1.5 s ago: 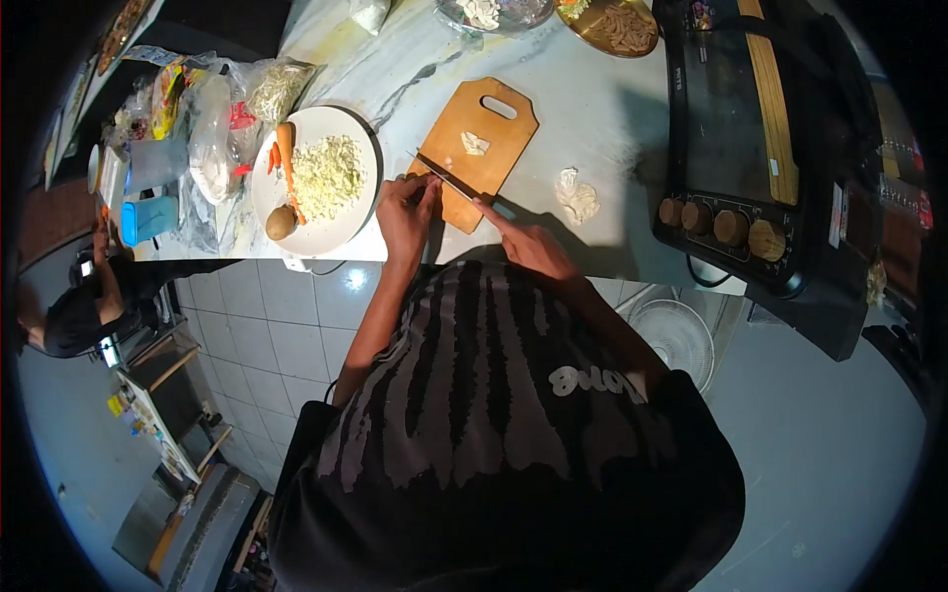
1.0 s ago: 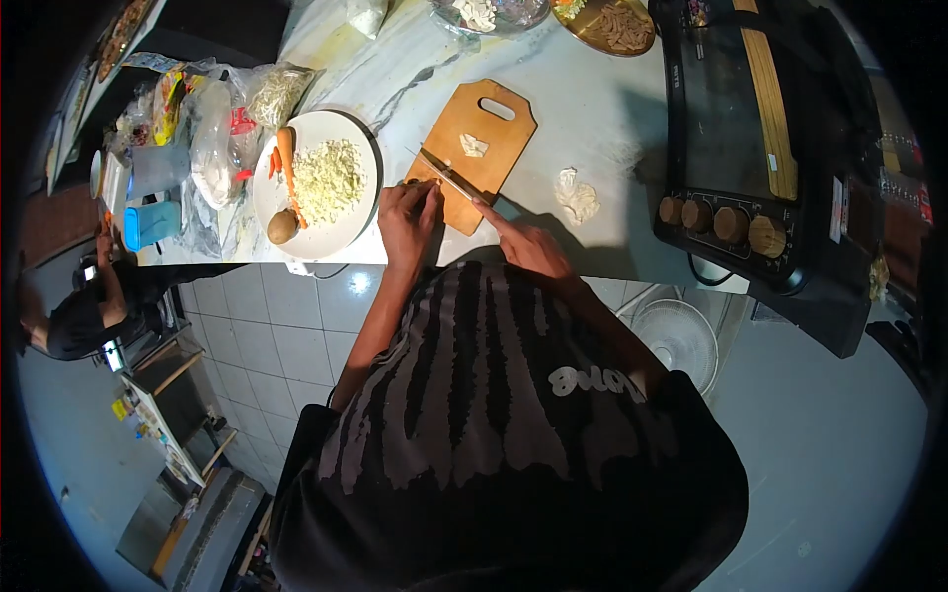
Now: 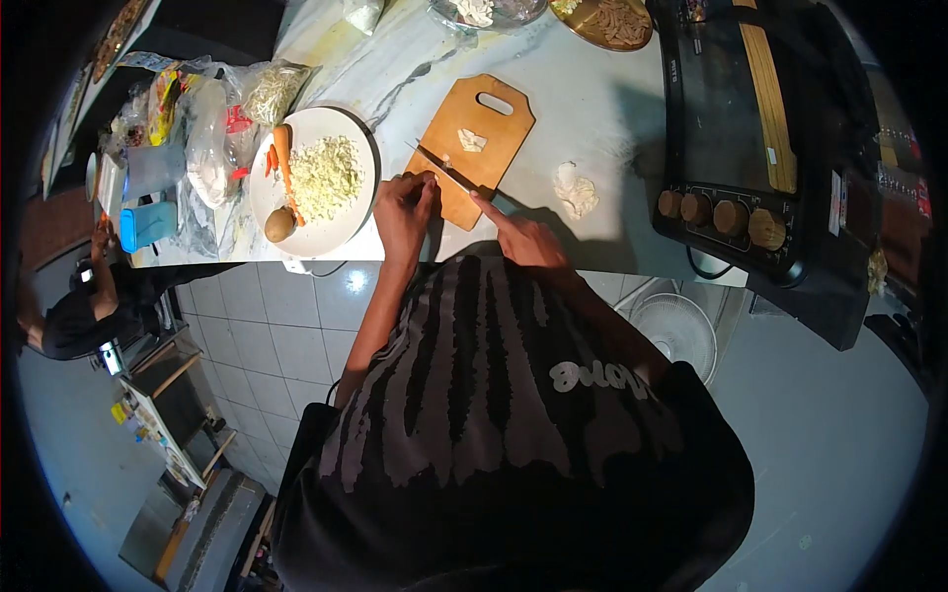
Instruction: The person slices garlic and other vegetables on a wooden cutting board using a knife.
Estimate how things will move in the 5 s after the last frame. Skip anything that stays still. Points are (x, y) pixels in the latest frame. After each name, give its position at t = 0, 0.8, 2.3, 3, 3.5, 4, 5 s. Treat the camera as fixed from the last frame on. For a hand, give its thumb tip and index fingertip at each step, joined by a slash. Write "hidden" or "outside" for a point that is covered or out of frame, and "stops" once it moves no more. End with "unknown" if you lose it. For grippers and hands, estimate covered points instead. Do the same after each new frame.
large kitchen knife: (461, 181) (454, 184) (454, 182) (457, 174) (483, 174) (486, 178) (477, 170)
small garlic clove: (434, 173) (433, 178) (435, 174) (442, 165) (446, 159) stops
left hand: (431, 178)/(426, 173) (431, 178)/(424, 173) (432, 185)/(429, 173) (440, 186)/(437, 172) (442, 164)/(437, 145) (459, 160)/(446, 152) (446, 155)/(440, 151)
right hand: (504, 231)/(479, 186) (494, 232)/(468, 185) (491, 230)/(468, 186) (495, 221)/(471, 178) (515, 212)/(502, 173) (515, 215)/(504, 177) (517, 212)/(494, 169)

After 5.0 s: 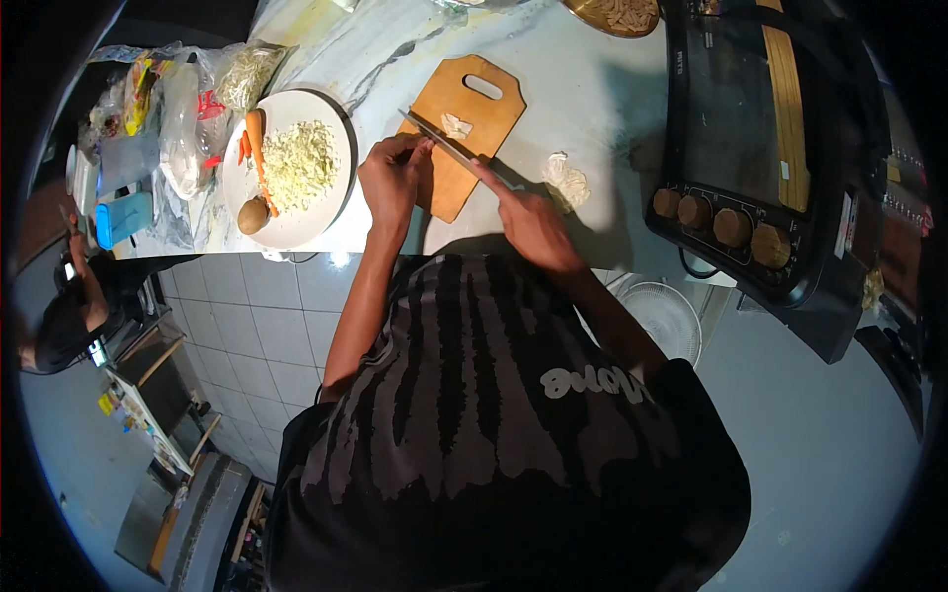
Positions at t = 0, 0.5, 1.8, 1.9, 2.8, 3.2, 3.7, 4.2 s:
large kitchen knife: (461, 158) (463, 150) (354, 185) (345, 186) (460, 118) (519, 127) (523, 132) (505, 132)
left hand: (428, 142)/(421, 137) (420, 152)/(411, 137) (314, 180)/(299, 151) (315, 184)/(291, 153) (311, 183)/(298, 138) (449, 167)/(444, 147) (449, 177)/(452, 154) (451, 180)/(455, 166)
right hand: (503, 204)/(479, 158) (504, 205)/(486, 153) (370, 190)/(350, 165) (361, 190)/(341, 166) (462, 152)/(454, 134) (494, 158)/(497, 150) (503, 160)/(501, 151) (488, 161)/(483, 155)

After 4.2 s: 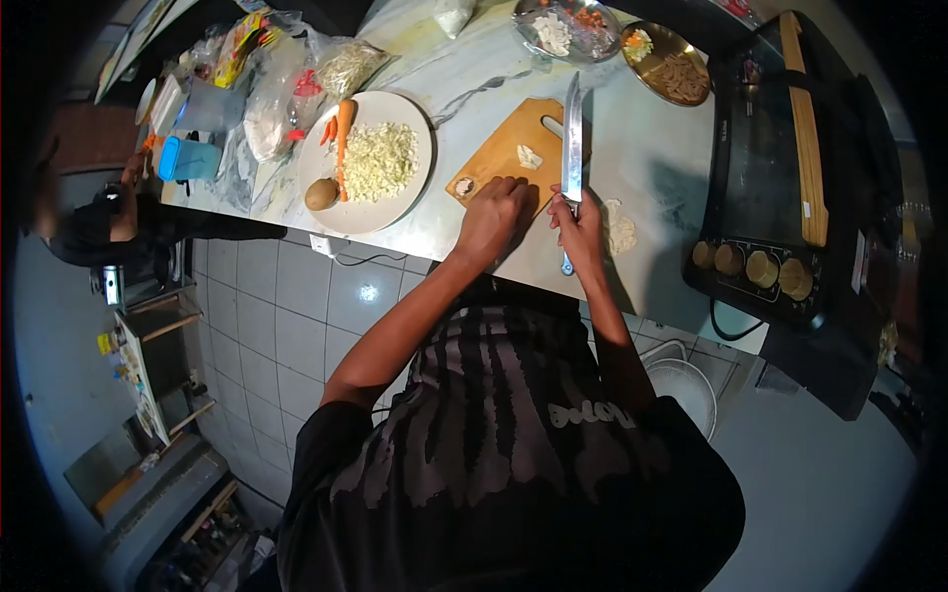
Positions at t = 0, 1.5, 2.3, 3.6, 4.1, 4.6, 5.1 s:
large kitchen knife: (572, 170) (563, 144) (571, 144) (542, 237) (572, 195) (580, 194) (583, 191)
bunch of pale garlic slices: (529, 157) (500, 172) (526, 168) (514, 186) (527, 176) stops
left hand: (519, 203)/(525, 191) (497, 166)/(520, 148) (513, 186)/(519, 179) stops
right hand: (554, 193)/(549, 188) (509, 163)/(527, 168) (540, 158)/(559, 159) (503, 257)/(533, 249) (530, 189)/(549, 197) (531, 195)/(552, 196) (537, 194)/(557, 198)

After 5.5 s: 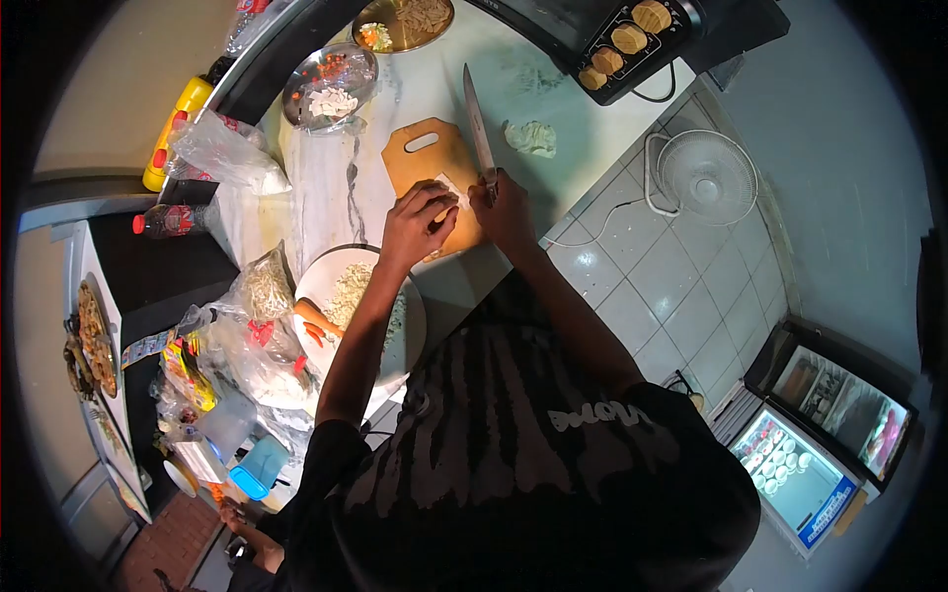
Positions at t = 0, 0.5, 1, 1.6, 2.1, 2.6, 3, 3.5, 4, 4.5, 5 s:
large kitchen knife: (483, 151) (466, 195) (463, 198) (464, 195) (464, 197) (466, 198) (469, 197) (465, 201) (468, 199) (462, 202) (449, 199)
left hand: (452, 208)/(454, 198) (421, 184)/(439, 147) (422, 190)/(438, 161) (418, 189)/(439, 162) (460, 130)/(436, 92) (450, 141)/(446, 107) (449, 141)/(449, 107) (450, 144)/(446, 109) (450, 138)/(447, 104) (448, 143)/(445, 108) (434, 142)/(432, 107)
right hand: (474, 186)/(484, 179) (491, 240)/(480, 200) (492, 242)/(478, 202) (497, 240)/(481, 201) (494, 229)/(478, 196) (499, 234)/(479, 198) (508, 243)/(483, 199) (505, 249)/(480, 206) (500, 234)/(481, 196) (494, 246)/(476, 205) (489, 243)/(465, 205)

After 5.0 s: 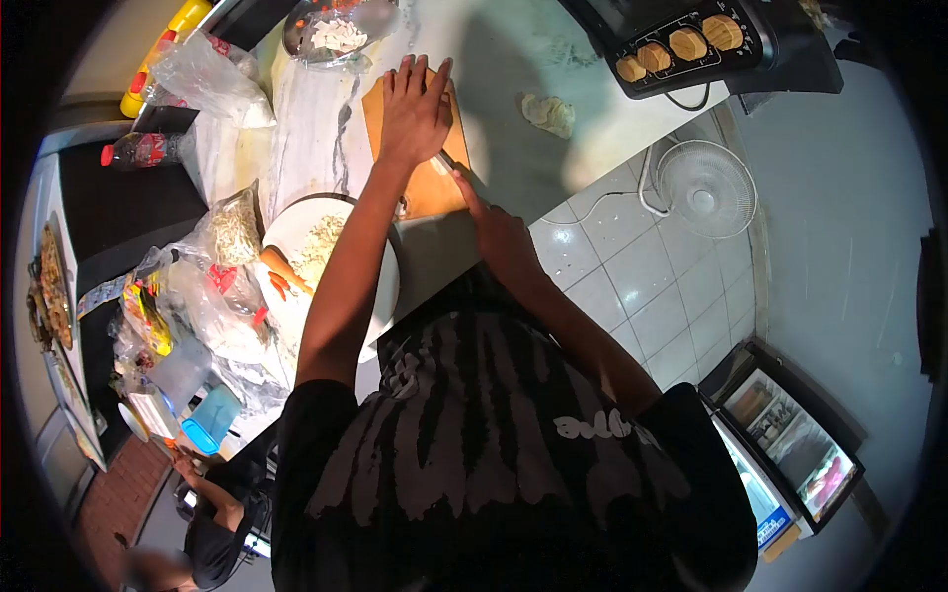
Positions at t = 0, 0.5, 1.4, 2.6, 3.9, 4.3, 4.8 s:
large kitchen knife: (447, 161) (439, 157) (427, 154) (415, 140) (364, 115) (373, 79) (387, 115)
bunch of pale garlic slices: (438, 166) (438, 166) (438, 166) (413, 152) (409, 136) (392, 163) (401, 173)
left hand: (443, 97)/(450, 59) (438, 102)/(444, 65) (415, 181)/(417, 157) (413, 175)/(412, 156) (385, 155)/(385, 156) (367, 176)/(363, 168) (391, 188)/(385, 178)
right hand: (482, 216)/(464, 171) (473, 211)/(457, 167) (470, 210)/(450, 165) (459, 186)/(419, 140) (401, 140)/(399, 124) (407, 116)/(403, 96) (399, 168)/(401, 154)

